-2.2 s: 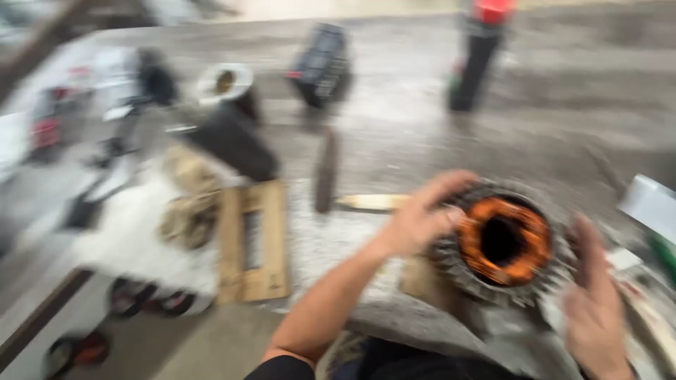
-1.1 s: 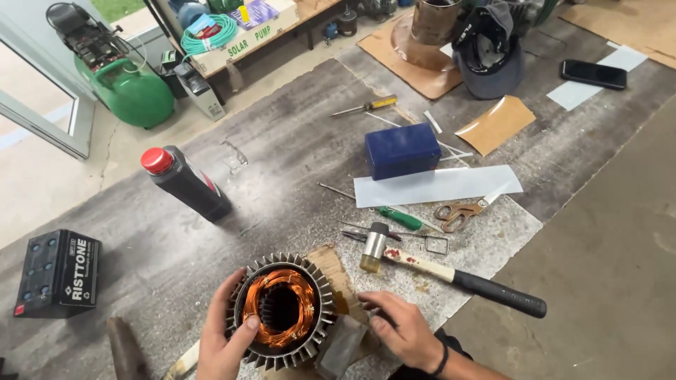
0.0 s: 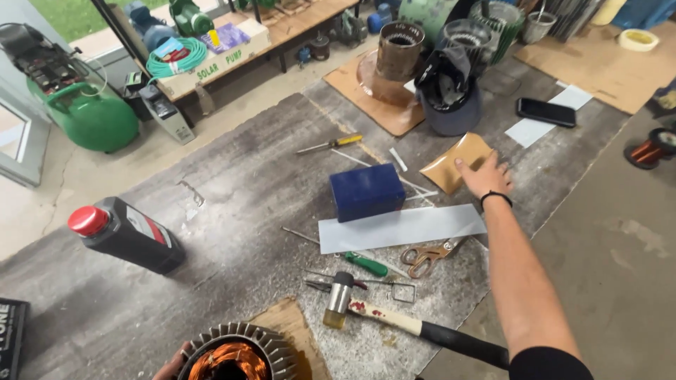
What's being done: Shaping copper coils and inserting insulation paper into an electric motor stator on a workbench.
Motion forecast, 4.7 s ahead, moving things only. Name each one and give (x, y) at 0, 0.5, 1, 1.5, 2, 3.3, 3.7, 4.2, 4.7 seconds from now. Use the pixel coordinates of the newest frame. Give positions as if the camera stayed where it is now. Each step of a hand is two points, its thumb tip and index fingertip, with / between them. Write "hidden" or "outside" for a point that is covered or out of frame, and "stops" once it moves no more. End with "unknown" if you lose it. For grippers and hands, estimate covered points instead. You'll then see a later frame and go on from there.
finned motor stator with copper coils: outside outside outside outside outside outside outside (202, 375) outside
brown insulation paper sheet: (454, 164) (473, 174) (310, 258) (186, 271) (90, 313) (186, 351) (190, 357) outside outside
right hand: (457, 163)/(494, 153) (470, 180)/(503, 147) (361, 258)/(348, 194) (219, 277)/(188, 242) (205, 280)/(178, 280) (236, 334)/(236, 328) (238, 338)/(235, 332) (222, 378)/outside outside

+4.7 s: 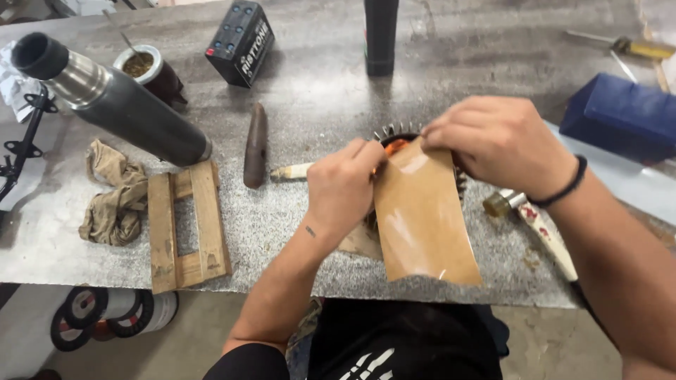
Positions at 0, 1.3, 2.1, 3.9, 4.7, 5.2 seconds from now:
finned motor stator with copper coils: (393, 146) (386, 167) (373, 166) (409, 192) (402, 193) (400, 194)
brown insulation paper sheet: (423, 216) (429, 228) (407, 201) (466, 136) (475, 136) (463, 132)
left hand: (376, 153)/(378, 166) (381, 178)/(391, 176) (351, 189)/(380, 147) (418, 138)/(397, 140) (434, 140)/(418, 142) (417, 142)/(412, 144)
right hand: (430, 140)/(427, 147) (427, 161)/(414, 165) (426, 156)/(404, 156) (447, 151)/(448, 133) (458, 161)/(455, 143) (447, 154)/(441, 130)

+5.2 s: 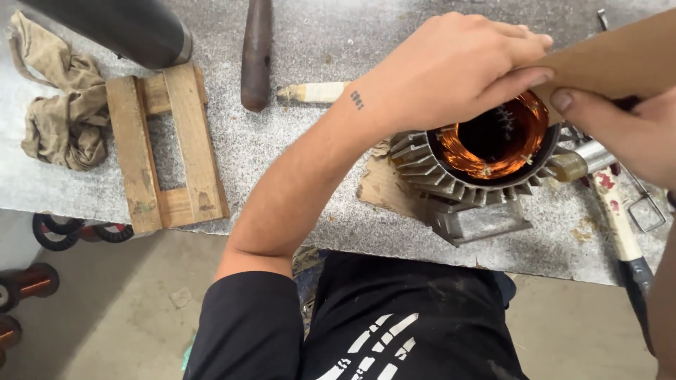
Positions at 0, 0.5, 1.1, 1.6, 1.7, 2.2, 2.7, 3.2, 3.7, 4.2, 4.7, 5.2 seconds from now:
finned motor stator with copper coils: (484, 148) (483, 148) (457, 168) (455, 168) (456, 166) (457, 165) (456, 169) (462, 168) (461, 165) (440, 170) (445, 169) (448, 171)
brown insulation paper sheet: (613, 61) (613, 65) (581, 82) (555, 91) (557, 90) (560, 91) (548, 97) (546, 96) (546, 91) (546, 86) (555, 77) (554, 88)
left hand: (546, 74)/(523, 72) (545, 75)/(515, 78) (534, 86)/(506, 92) (532, 83)/(506, 85) (533, 83)/(505, 85) (531, 82)/(504, 86) (535, 84)/(512, 84) (532, 80)/(510, 83) (524, 77)/(502, 82) (529, 79)/(504, 83) (533, 75)/(515, 76) (539, 76)/(511, 77)
right hand: (557, 92)/(551, 52) (555, 168)/(536, 143) (544, 119)/(535, 92) (545, 129)/(552, 140) (560, 137)/(512, 96) (547, 122)/(511, 97) (551, 157)/(540, 126) (553, 180)/(515, 105) (566, 161)/(494, 103) (531, 130)/(533, 93) (544, 132)/(542, 151) (563, 160)/(536, 136)

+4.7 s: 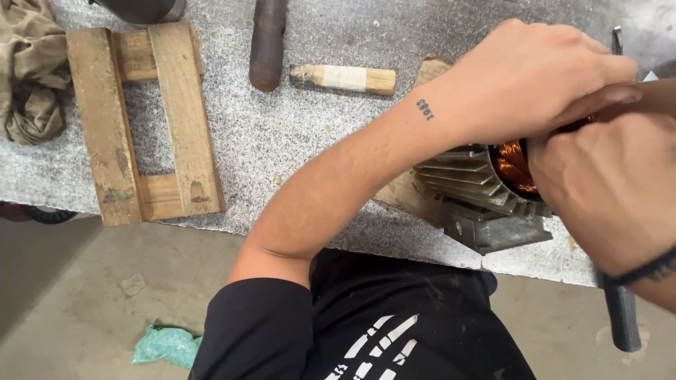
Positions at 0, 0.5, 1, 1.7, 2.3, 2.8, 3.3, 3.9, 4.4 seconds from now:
finned motor stator with copper coils: (488, 177) (492, 179) (514, 177) (526, 173) (525, 171) (555, 164) (549, 168) (543, 167) (537, 169)
brown insulation paper sheet: (655, 99) (651, 111) (655, 110) (672, 105) (656, 118) outside outside outside outside
left hand: (636, 95)/(596, 91) (642, 96)/(594, 91) (642, 92)/(595, 88) (645, 96)/(597, 96) (553, 102)/(612, 81) (574, 103)/(618, 77) (580, 106)/(621, 63) (568, 102)/(617, 76) (550, 107)/(600, 77)
right hand: (594, 149)/(589, 167) (610, 178)/(582, 151) (619, 180)/(571, 111) (604, 145)/(593, 130) (614, 147)/(593, 133) (635, 209)/(638, 217) (622, 133)/(623, 149) (587, 183)/(613, 115) (583, 190)/(597, 113)

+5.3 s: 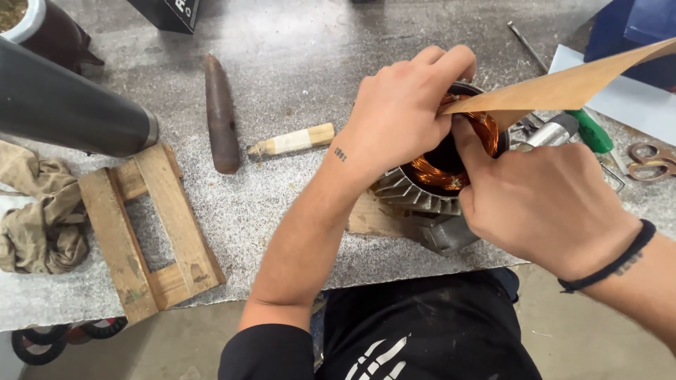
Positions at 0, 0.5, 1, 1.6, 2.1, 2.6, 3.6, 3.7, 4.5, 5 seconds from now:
finned motor stator with copper coils: (444, 164) (442, 165) (455, 163) (444, 143) (449, 145) (441, 146) stops
brown insulation paper sheet: (560, 89) (563, 89) (575, 81) (500, 27) stops
thin metal rod tool with loop handle: (604, 169) (604, 169) (604, 169) (604, 169) (563, 168) (526, 168) (522, 163) (519, 164) (533, 168) (534, 165)
left hand: (434, 105)/(459, 81) (430, 110)/(462, 83) (447, 114)/(473, 82) (422, 106)/(421, 65) (422, 116)/(439, 61) (417, 111)/(449, 63) (426, 104)/(443, 66) (424, 104)/(445, 66) (418, 110)/(444, 64) (425, 108)/(446, 65)
right hand: (476, 176)/(464, 115) (483, 176)/(469, 104) (598, 193)/(596, 161) (590, 158)/(601, 156) (649, 222)/(642, 195) (595, 223)/(574, 198) (551, 208)/(533, 190) (551, 210)/(531, 193) (556, 210)/(532, 190) (540, 206)/(534, 193)

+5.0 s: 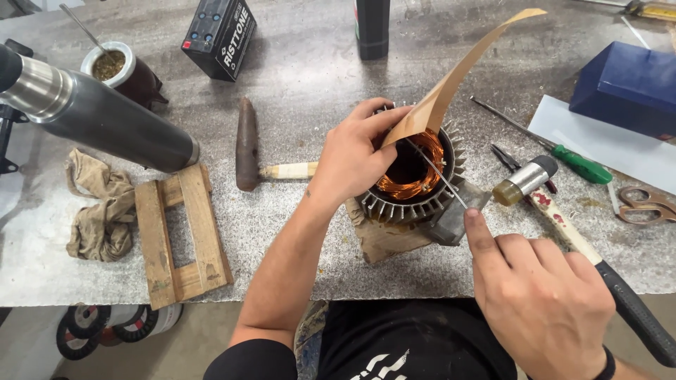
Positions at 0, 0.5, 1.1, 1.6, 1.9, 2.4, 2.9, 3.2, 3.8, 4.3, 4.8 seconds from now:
thin metal rod tool with loop handle: (446, 182) (452, 178) (464, 176) stops
left hand: (393, 141)/(412, 109) (392, 141)/(412, 109) (389, 146)/(414, 111) (388, 147)/(413, 111) (389, 148)/(415, 110) (394, 146)/(418, 105) (399, 142)/(422, 98) stops
right hand: (478, 223)/(471, 211) (489, 221)/(479, 213) (514, 225)/(500, 199) (503, 228)/(490, 205) (509, 222)/(488, 202) (519, 231)/(492, 193) (520, 239)/(494, 196) (523, 236)/(495, 195) (521, 235)/(494, 196) (523, 236)/(493, 193) (533, 220)/(497, 190)

